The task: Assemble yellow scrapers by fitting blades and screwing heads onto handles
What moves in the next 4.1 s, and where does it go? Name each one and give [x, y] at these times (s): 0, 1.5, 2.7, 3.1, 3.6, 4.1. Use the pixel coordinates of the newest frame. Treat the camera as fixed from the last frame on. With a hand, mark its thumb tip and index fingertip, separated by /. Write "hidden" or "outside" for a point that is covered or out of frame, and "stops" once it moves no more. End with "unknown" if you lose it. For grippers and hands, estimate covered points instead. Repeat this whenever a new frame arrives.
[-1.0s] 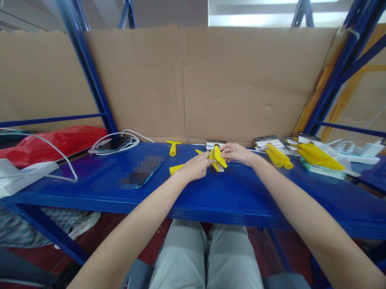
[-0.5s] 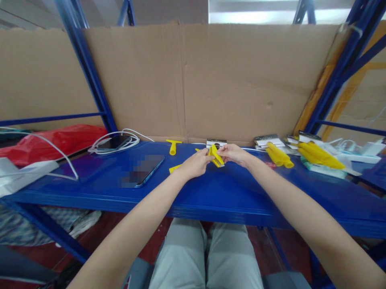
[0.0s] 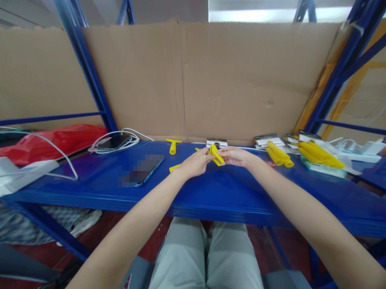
left hand: [209, 160]/[216, 160] [209, 159]/[214, 151] [208, 162]/[215, 159] [205, 160]/[210, 158] stops
right hand: [215, 154]/[215, 153] [216, 154]/[216, 151] [214, 159]/[215, 157] [212, 162]/[215, 160] [212, 164]/[213, 163] [213, 158]/[213, 159]

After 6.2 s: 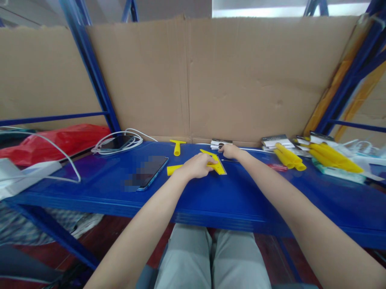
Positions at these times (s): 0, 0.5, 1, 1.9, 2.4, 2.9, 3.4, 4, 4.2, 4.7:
yellow long-handled scraper: [213, 166] [213, 167] [214, 168] [214, 167] [219, 169] [220, 170] stops
left hand: [212, 169]/[217, 165] [213, 170]/[217, 166] [213, 172]/[218, 168] [213, 171]/[218, 167] [218, 171]/[223, 168] [219, 172]/[224, 169] stops
right hand: [223, 153]/[218, 151] [217, 153]/[216, 154] [220, 153]/[217, 154] [222, 154]/[221, 153] [223, 160]/[224, 160] [224, 160]/[225, 159] [225, 162]/[226, 159] [224, 162]/[225, 160] stops

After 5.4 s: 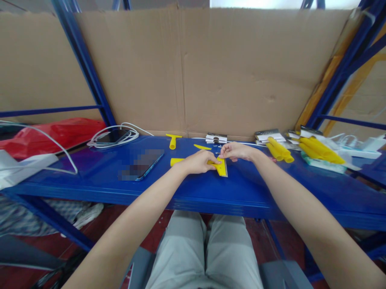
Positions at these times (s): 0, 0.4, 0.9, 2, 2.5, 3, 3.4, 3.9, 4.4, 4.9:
yellow long-handled scraper: [215, 166] [217, 168] [216, 167] [210, 159] [210, 158] [207, 152] [210, 154] [210, 154] [208, 153] [207, 153]
left hand: [216, 168]/[220, 164] [217, 172]/[223, 168] [216, 170]/[222, 166] [208, 161]/[213, 155] [207, 156]/[210, 153] [203, 154]/[209, 150] [206, 154]/[210, 150] [204, 153]/[209, 149] [202, 152]/[206, 149] [201, 153]/[205, 148]
right hand: [218, 159]/[222, 156] [222, 163]/[223, 159] [221, 156]/[224, 154] [213, 156]/[216, 158] [212, 154]/[215, 157] [225, 144]/[230, 145] [213, 151]/[216, 153] [212, 151]/[215, 152] [211, 158]/[215, 156] [208, 159]/[214, 156]

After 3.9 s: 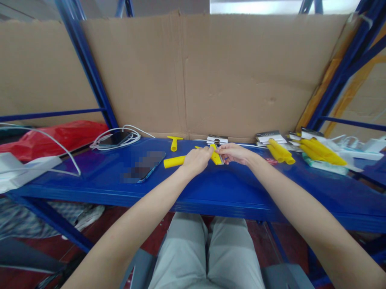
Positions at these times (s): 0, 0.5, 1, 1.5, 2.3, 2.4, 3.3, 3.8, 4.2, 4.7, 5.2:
yellow long-handled scraper: [212, 156] [209, 154] [209, 154] [209, 157] [206, 158] [206, 158] [186, 146] [196, 154] [197, 160] [199, 164] [200, 163]
left hand: [205, 155]/[210, 151] [203, 154]/[207, 151] [202, 154]/[206, 150] [204, 157]/[209, 153] [203, 159]/[208, 152] [203, 158]/[208, 153] [197, 131]/[193, 134] [202, 141]/[203, 138] [203, 149]/[205, 145] [208, 154]/[209, 152] [208, 153]/[209, 150]
right hand: [213, 153]/[216, 153] [212, 160]/[216, 158] [210, 160]/[215, 158] [211, 157]/[214, 157] [208, 157]/[212, 156] [208, 156]/[211, 156] [229, 149]/[226, 149] [227, 149]/[220, 147] [225, 150]/[220, 149] [226, 153]/[222, 154] [212, 146]/[214, 145]

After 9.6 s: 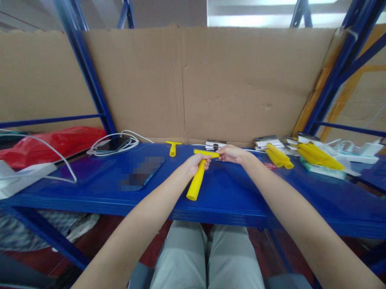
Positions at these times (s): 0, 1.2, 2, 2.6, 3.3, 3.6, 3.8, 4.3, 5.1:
yellow long-handled scraper: [201, 169] [199, 169] [197, 167] [194, 165] [195, 165] [195, 166] [195, 165] [196, 166] [192, 159]
red-handled screwdriver: [267, 165] [267, 165] [253, 164] [248, 156] [248, 157] [247, 158] [248, 158] [247, 158] [249, 154]
right hand: [216, 154]/[217, 151] [221, 150]/[223, 149] [255, 167]/[257, 169] [249, 157]/[249, 158] stops

